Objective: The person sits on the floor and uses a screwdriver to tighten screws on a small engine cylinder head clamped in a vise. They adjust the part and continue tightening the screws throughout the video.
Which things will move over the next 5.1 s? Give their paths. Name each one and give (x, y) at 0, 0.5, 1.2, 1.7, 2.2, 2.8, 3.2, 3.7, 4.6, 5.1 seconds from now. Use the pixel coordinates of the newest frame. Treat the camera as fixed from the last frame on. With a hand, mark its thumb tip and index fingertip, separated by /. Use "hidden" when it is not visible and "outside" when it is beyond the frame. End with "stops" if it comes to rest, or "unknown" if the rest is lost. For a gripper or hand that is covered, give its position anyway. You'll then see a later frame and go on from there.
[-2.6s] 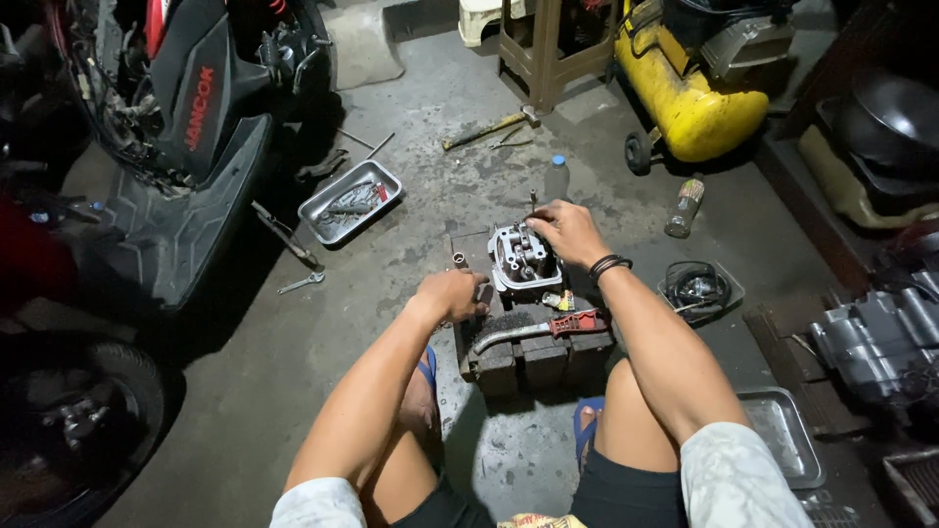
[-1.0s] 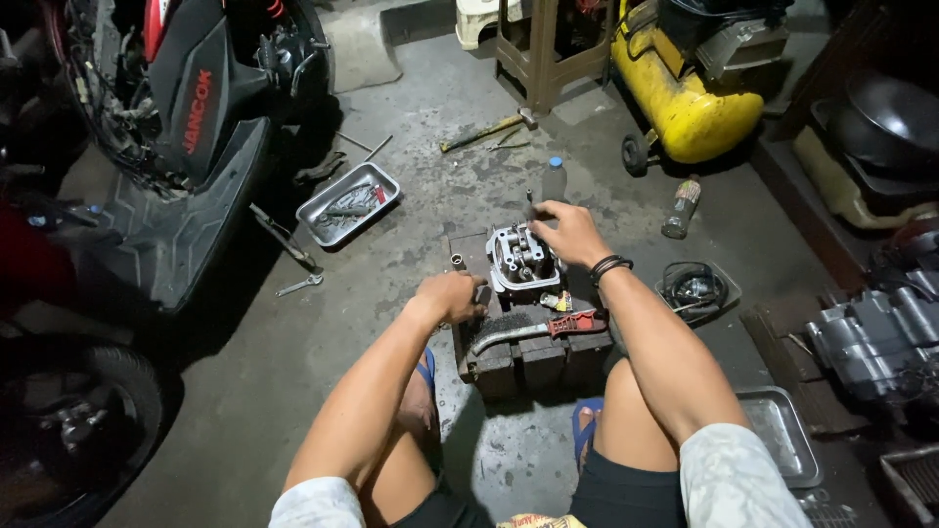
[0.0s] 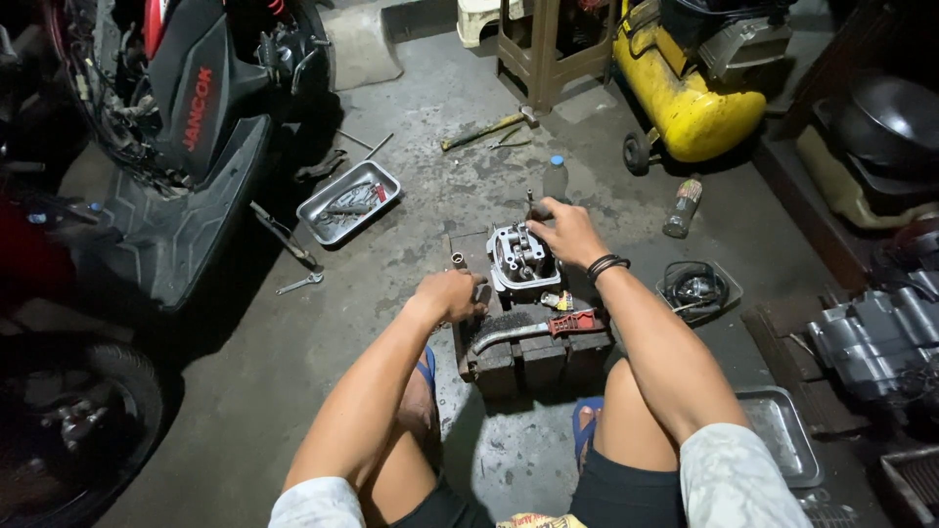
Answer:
left hand: (478, 307)/(475, 288) (482, 308)/(478, 286) (483, 307)/(479, 287) (477, 294)/(474, 259) (472, 297)/(469, 269) (479, 300)/(474, 274) stops

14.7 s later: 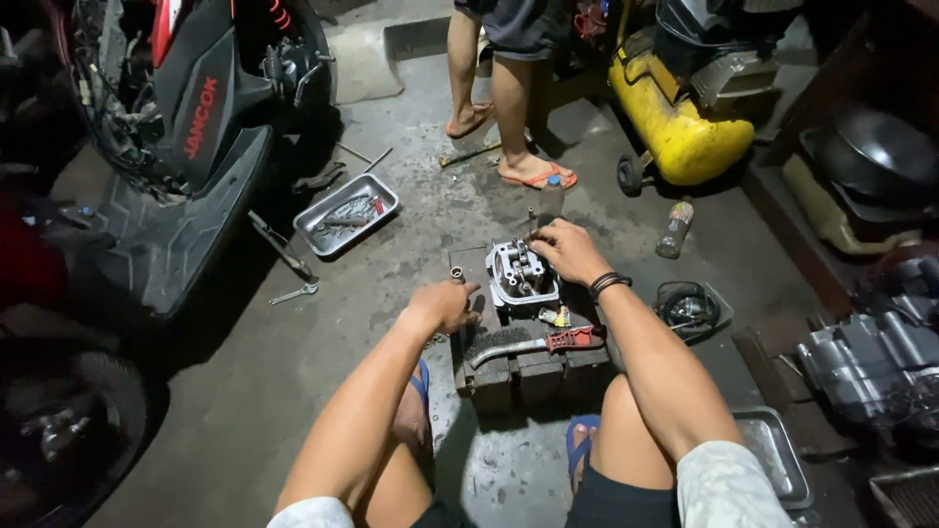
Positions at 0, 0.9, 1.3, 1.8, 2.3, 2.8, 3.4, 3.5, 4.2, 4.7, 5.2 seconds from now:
left hand: (478, 315)/(474, 289) (477, 315)/(475, 287) (478, 314)/(475, 288) (477, 315)/(473, 289) (477, 316)/(472, 294) (428, 302)/(406, 270) (453, 295)/(439, 267) (456, 299)/(444, 270) (458, 302)/(450, 276) (462, 306)/(454, 282) (465, 306)/(460, 279)
right hand: (534, 246)/(534, 240) (532, 242)/(533, 234) (529, 232)/(539, 222) (532, 248)/(541, 230) (538, 245)/(537, 237) (535, 246)/(542, 228) (534, 244)/(539, 244) (530, 244)/(536, 240) (538, 247)/(539, 229) (539, 240)/(535, 230) (536, 244)/(532, 233)

